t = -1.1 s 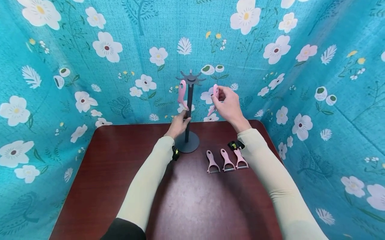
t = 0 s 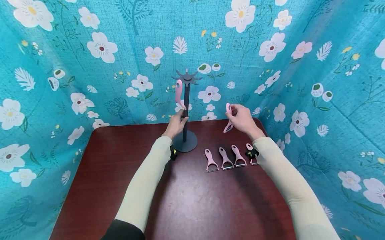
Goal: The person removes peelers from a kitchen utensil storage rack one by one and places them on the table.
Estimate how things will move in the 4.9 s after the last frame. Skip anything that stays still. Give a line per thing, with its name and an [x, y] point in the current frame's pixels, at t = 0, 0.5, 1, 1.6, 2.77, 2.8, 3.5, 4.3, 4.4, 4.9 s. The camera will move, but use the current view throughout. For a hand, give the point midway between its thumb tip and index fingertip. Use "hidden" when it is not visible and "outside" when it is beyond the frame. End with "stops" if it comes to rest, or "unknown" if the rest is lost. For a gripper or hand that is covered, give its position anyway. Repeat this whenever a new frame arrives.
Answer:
pink peeler: [229, 119] [223, 132] [214, 143] [210, 148] [204, 157] [203, 158] [198, 163] [195, 166] stops
right hand: [230, 111] [224, 124] [216, 136] [212, 143] [205, 152] [205, 152] [200, 156] [197, 160] stops

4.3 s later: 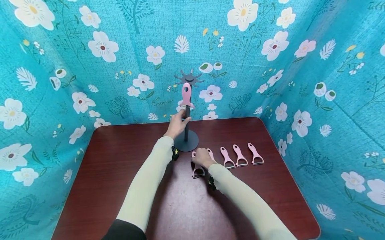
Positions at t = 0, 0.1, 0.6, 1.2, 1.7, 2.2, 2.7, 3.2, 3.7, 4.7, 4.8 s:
pink peeler: [186, 96] [186, 96] [186, 96] [187, 96] [186, 96] [190, 96] [192, 97] [196, 98] [200, 99] stops
right hand: [198, 159] [198, 159] [198, 160] [197, 160] [197, 157] [202, 136] [210, 130] [213, 124] [215, 122] [218, 109] [218, 108]

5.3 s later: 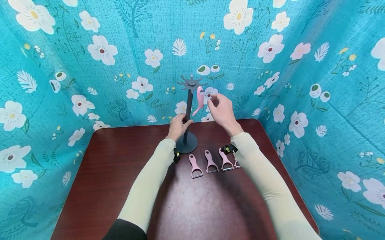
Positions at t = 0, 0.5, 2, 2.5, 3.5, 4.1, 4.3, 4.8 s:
pink peeler: [200, 101] [200, 100] [200, 98] [203, 98] [207, 119] [205, 133] [203, 136] [197, 147]
right hand: [212, 98] [207, 93] [201, 97] [204, 96] [209, 116] [207, 130] [205, 134] [198, 144]

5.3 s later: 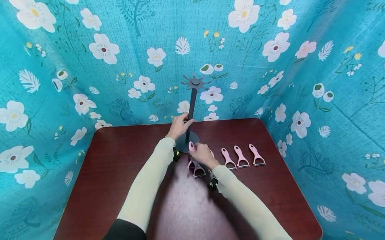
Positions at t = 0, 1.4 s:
pink peeler: [192, 155] [181, 171]
right hand: [195, 149] [181, 164]

